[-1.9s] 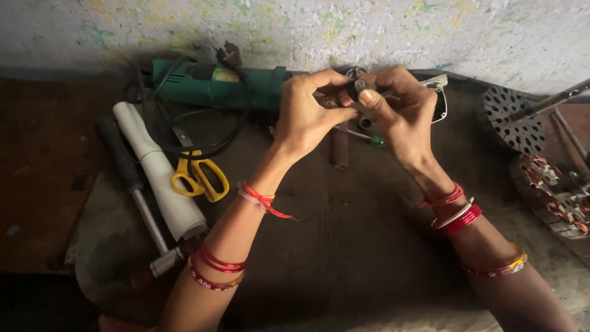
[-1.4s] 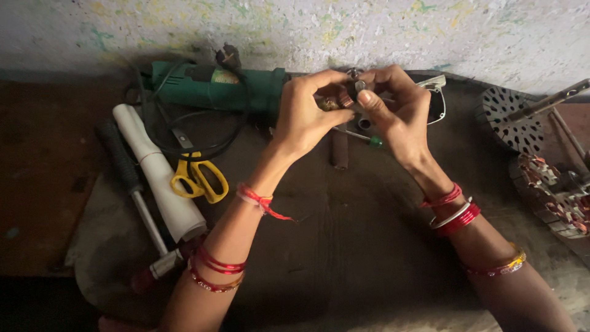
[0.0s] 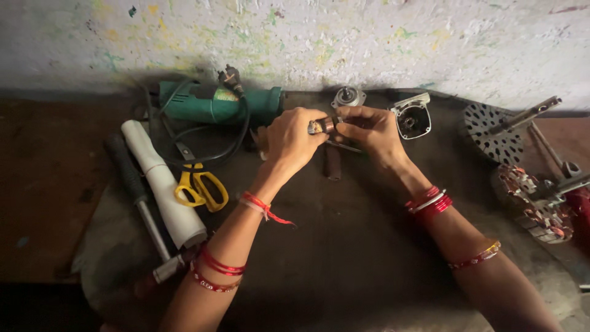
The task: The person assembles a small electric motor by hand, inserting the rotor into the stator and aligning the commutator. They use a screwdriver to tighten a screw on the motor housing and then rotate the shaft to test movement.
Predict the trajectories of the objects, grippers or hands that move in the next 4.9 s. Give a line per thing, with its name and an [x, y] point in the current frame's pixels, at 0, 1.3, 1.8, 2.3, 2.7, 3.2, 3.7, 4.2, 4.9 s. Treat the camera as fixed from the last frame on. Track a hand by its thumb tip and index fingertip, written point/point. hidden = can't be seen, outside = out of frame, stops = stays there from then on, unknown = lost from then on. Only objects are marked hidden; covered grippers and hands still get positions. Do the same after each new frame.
right hand: [342, 127]/[339, 114] [338, 130]/[336, 117] [344, 122]/[338, 123] [344, 124]/[340, 115] [341, 124]/[337, 117] [348, 116]/[337, 119] [347, 121]/[339, 121] [345, 125]/[340, 118] [364, 131]/[354, 111]

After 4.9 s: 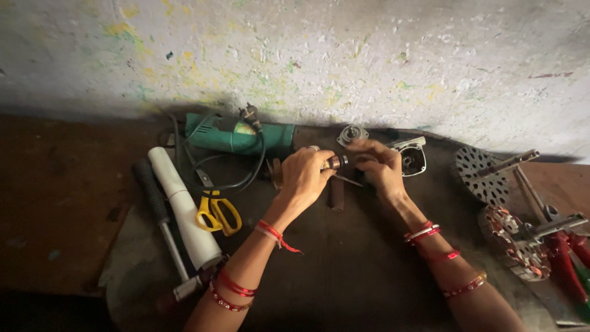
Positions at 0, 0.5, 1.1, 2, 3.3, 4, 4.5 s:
motor rotor with tan fan and copper commutator: [307, 167] [306, 167] [306, 167] [305, 165] [314, 162] [321, 164] [320, 168]
left hand: [333, 170]/[333, 159] [332, 171]/[331, 158] [332, 171]/[332, 156] [335, 169]/[333, 152] [343, 161]/[338, 145] [338, 181]/[330, 148] [331, 181]/[325, 159]
right hand: [364, 167]/[355, 149] [366, 164]/[356, 143] [372, 167]/[352, 140] [365, 162]/[355, 144] [357, 167]/[354, 148] [346, 163]/[346, 142] [352, 155]/[349, 156]

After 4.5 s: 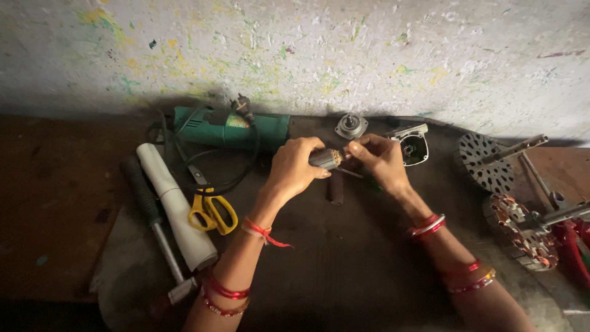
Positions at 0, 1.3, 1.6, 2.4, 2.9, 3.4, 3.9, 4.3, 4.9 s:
motor rotor with tan fan and copper commutator: [318, 160] [325, 166] [326, 167] [342, 143] [323, 155] [316, 155] [321, 156] [324, 160] [315, 154]
left hand: [329, 174]/[322, 151] [322, 179]/[323, 145] [311, 195]/[322, 146] [296, 104]/[287, 88] [341, 150]/[336, 124] [338, 158]/[316, 129] [342, 160]/[322, 130] [345, 175]/[323, 135] [336, 160]/[318, 128]
right hand: [350, 146]/[348, 148] [361, 140]/[361, 142] [354, 148]/[357, 140] [342, 160]/[349, 135] [336, 159]/[320, 158] [357, 148]/[344, 121] [349, 147]/[351, 119] [343, 151]/[354, 120] [347, 154]/[354, 119]

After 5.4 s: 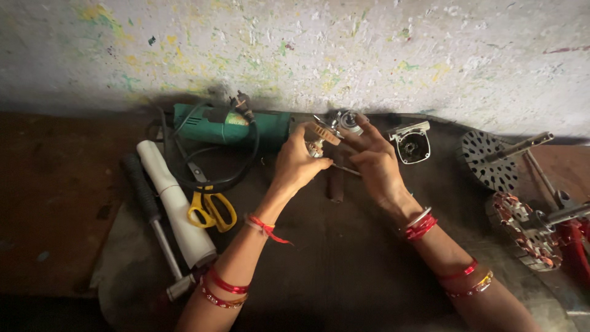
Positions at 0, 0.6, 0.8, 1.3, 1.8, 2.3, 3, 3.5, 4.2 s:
motor rotor with tan fan and copper commutator: [314, 152] [312, 153] [309, 149] [308, 144] [311, 144] [307, 149] [303, 148] [305, 159] [300, 165]
green-handled screwdriver: [370, 178] [370, 178] [370, 178] [370, 178] [369, 177] [383, 153] [370, 162] [388, 139] [374, 162]
left hand: [331, 161]/[314, 127] [336, 156]/[328, 146] [339, 152]/[328, 144] [344, 146]/[335, 141] [343, 149]/[333, 134] [333, 154]/[321, 147] [330, 152]/[318, 145] [332, 165]/[320, 161] [325, 177]/[319, 166]
right hand: [359, 163]/[358, 122] [355, 162]/[358, 116] [368, 152]/[369, 115] [348, 183]/[357, 169] [356, 174]/[354, 169] [377, 135]/[378, 117] [358, 152]/[358, 149] [379, 128]/[382, 123] [357, 161]/[353, 151]

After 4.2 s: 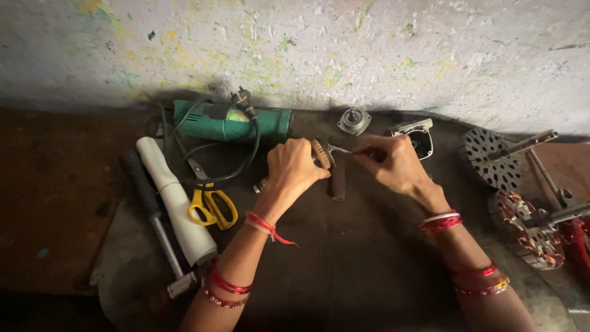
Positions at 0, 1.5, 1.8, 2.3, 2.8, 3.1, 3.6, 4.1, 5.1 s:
motor rotor with tan fan and copper commutator: [301, 163] [308, 165] [308, 164] [308, 163] [311, 165] [315, 162] [320, 149] [316, 150] [315, 157]
green-handled screwdriver: [376, 160] [381, 167] [381, 172] [374, 174] [376, 167] [379, 175] [383, 179] [381, 187] [400, 138]
left hand: [326, 175]/[319, 164] [317, 172]/[313, 155] [322, 177]/[313, 155] [320, 167]/[320, 155] [328, 180]/[303, 152] [318, 177]/[305, 151] [329, 136]/[331, 138] [318, 130]/[328, 138] [336, 155]/[332, 151]
right hand: [359, 159]/[354, 148] [358, 162]/[355, 151] [352, 162]/[358, 156] [342, 162]/[352, 162] [356, 162]/[360, 161] [362, 164]/[364, 166] [363, 169]/[362, 167] [381, 200]/[375, 174] [394, 145]/[387, 146]

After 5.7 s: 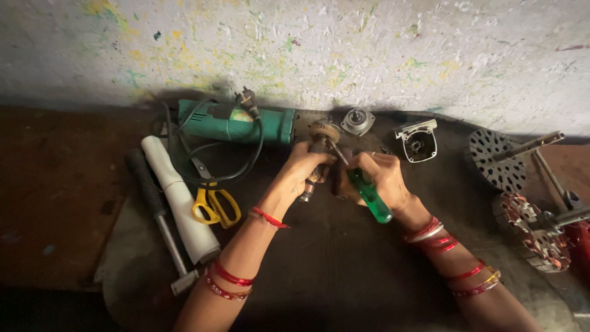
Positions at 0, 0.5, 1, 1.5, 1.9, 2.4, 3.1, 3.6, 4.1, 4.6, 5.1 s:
motor rotor with tan fan and copper commutator: [317, 159] [314, 157] [318, 158] [322, 160] [323, 158] [320, 155] [319, 156] [321, 153] [320, 151] [324, 159] [328, 169]
green-handled screwdriver: [356, 176] [363, 167] [364, 177] [365, 178] [368, 176] [371, 176] [398, 144] [388, 177] stops
brown sandpaper roll: [342, 181] [342, 181] [342, 181] [342, 181] [342, 181] [342, 181] [342, 181] [342, 181] [342, 181] [355, 159] [344, 162]
left hand: [333, 159]/[331, 152] [329, 153]/[328, 154] [334, 154]/[333, 155] [329, 152]/[332, 158] [327, 149]/[332, 158] [322, 149]/[326, 157] [330, 152]/[329, 156] [329, 161]/[309, 136] [328, 160]/[306, 137] [329, 168]/[307, 133] [343, 185]/[315, 141]
right hand: [348, 180]/[355, 169] [350, 163]/[357, 149] [350, 165]/[352, 160] [350, 164]/[354, 159] [350, 161]/[358, 160] [354, 160]/[362, 159] [387, 145]/[401, 154] [372, 162]/[404, 159] [338, 179]/[349, 154] [354, 174]/[350, 152] [340, 176]/[338, 157]

